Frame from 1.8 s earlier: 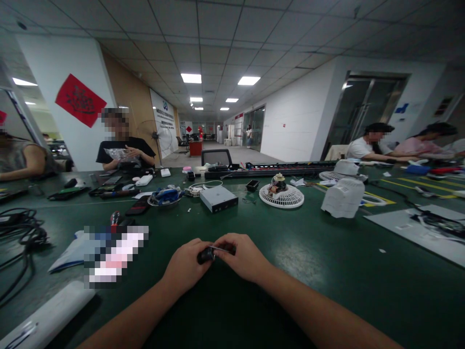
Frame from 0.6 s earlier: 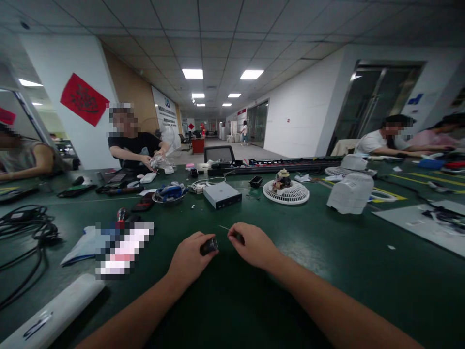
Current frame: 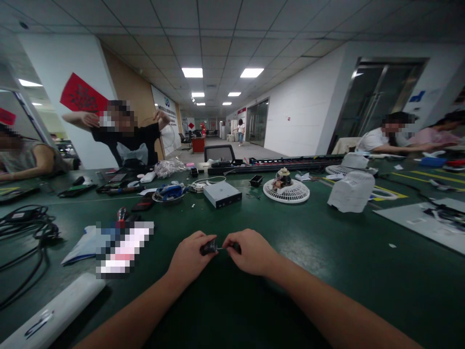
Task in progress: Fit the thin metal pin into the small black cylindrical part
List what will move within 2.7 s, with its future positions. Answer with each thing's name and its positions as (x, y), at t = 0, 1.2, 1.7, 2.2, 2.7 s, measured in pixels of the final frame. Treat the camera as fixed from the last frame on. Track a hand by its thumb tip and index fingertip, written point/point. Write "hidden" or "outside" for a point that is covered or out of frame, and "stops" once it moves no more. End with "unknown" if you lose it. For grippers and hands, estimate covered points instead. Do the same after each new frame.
thin metal pin with dark grip: (230, 246) (232, 237) (234, 234) (230, 237) (233, 240)
left hand: (215, 252)/(217, 238) (218, 257)/(217, 244) (223, 263)/(221, 249) (222, 263)/(222, 247) (217, 252)/(216, 240)
right hand: (231, 247)/(224, 248) (225, 250)/(222, 247) (223, 249)/(224, 247) (220, 251)/(225, 246) (232, 241)/(230, 241)

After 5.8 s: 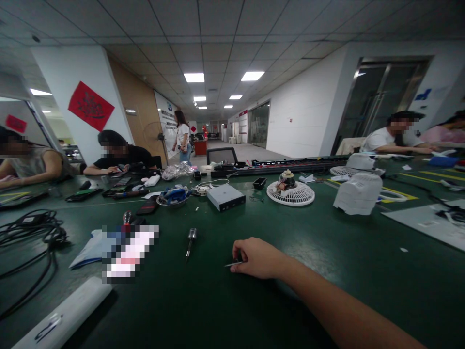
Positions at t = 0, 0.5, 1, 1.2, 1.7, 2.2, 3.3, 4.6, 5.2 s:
small black cylindrical part with metal end: (191, 239) (191, 239) (191, 239) (198, 241) (210, 244) (218, 246) (220, 254) (215, 247) (210, 243)
thin metal pin with dark grip: (235, 263) (235, 263) (242, 250) (240, 250) (238, 243) (241, 235) (238, 240) (236, 244) (235, 239)
right hand: (234, 271)/(235, 261) (234, 272)/(236, 260) (235, 257)/(239, 252) (238, 254)/(241, 249) (237, 246)/(238, 246) (231, 236)/(227, 233) (230, 250)/(228, 245) (235, 246)/(227, 246) (231, 243)/(232, 241)

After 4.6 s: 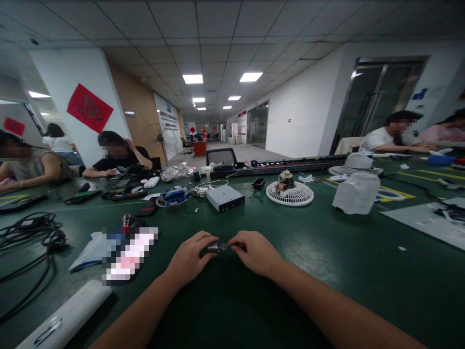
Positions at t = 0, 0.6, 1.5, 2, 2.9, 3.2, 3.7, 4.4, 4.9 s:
small black cylindrical part with metal end: (215, 248) (210, 244) (219, 256) (217, 254) (216, 251) (214, 249) (210, 246) (217, 257) (217, 258)
left hand: (213, 253)/(221, 241) (212, 250)/(216, 239) (222, 263)/(229, 249) (220, 262)/(227, 244) (218, 256)/(224, 246) (215, 253)/(221, 243) (212, 251)/(215, 239) (222, 267)/(227, 252) (223, 268)/(228, 254)
right hand: (235, 247)/(227, 247) (231, 244)/(232, 241) (227, 251)/(231, 251) (228, 251)/(232, 253) (232, 250)/(231, 253) (234, 247)/(235, 251) (227, 255)/(229, 254) stops

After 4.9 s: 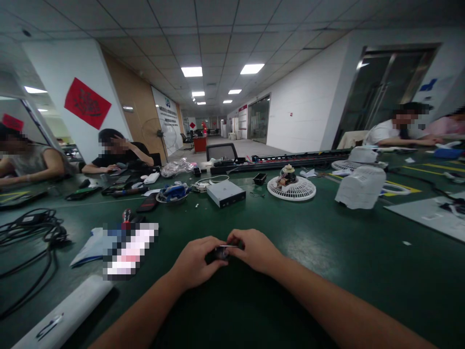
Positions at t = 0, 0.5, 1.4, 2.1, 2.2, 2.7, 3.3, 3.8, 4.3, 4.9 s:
small black cylindrical part with metal end: (217, 254) (220, 249) (216, 249) (210, 243) (210, 242) (215, 245) (217, 249) stops
thin metal pin with dark grip: (232, 245) (234, 242) (230, 243) (231, 255) (232, 248) (234, 240) (236, 238) (234, 241) (233, 240) (237, 247)
left hand: (223, 264)/(228, 250) (223, 256)/(226, 244) (217, 255)/(223, 246) (212, 247)/(214, 236) (212, 248)/(214, 235) (216, 251)/(222, 239) (222, 259)/(227, 246) (221, 256)/(227, 244) (216, 252)/(221, 242) (218, 255)/(224, 244)
right hand: (226, 251)/(227, 246) (229, 248)/(227, 243) (234, 246)/(230, 247) (229, 260)/(231, 255) (228, 252)/(230, 251) (231, 241)/(223, 244) (228, 247)/(227, 247) (226, 248)/(224, 244) (233, 242)/(229, 243) (233, 250)/(229, 252)

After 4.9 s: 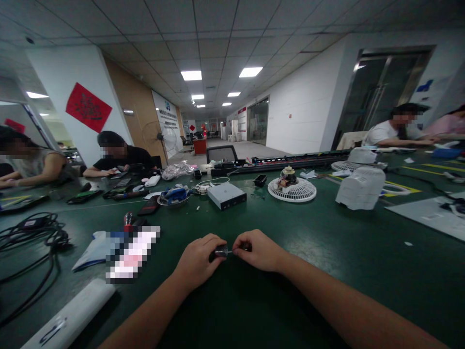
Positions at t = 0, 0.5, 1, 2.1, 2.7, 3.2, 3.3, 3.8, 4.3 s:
small black cylindrical part with metal end: (219, 252) (221, 250) (214, 244) (222, 255) (213, 241) (220, 249) stops
thin metal pin with dark grip: (240, 249) (240, 245) (236, 245) (238, 246) (233, 234) (235, 251) (232, 247) (236, 244) (236, 242)
left hand: (221, 257)/(227, 246) (221, 257)/(227, 245) (215, 247)/(219, 235) (226, 259)/(233, 245) (217, 248)/(215, 229) (219, 256)/(225, 242) stops
right hand: (236, 252)/(232, 254) (237, 250)/(236, 251) (232, 256)/(232, 250) (233, 252)/(233, 248) (239, 238)/(236, 239) (235, 253)/(235, 256) (236, 250)/(235, 252) (236, 247)/(235, 245) (230, 247)/(226, 245)

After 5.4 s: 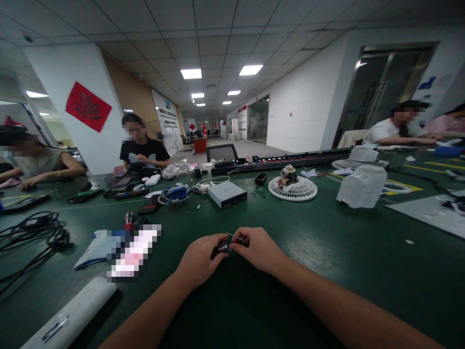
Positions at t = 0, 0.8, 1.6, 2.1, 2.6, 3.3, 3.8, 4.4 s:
right hand: (232, 246)/(232, 246) (233, 246)/(228, 240) (233, 247)/(231, 246) (229, 248)/(223, 249) (230, 247)/(230, 240) (232, 247)/(230, 241) (237, 243)/(233, 244) (238, 247)/(234, 248)

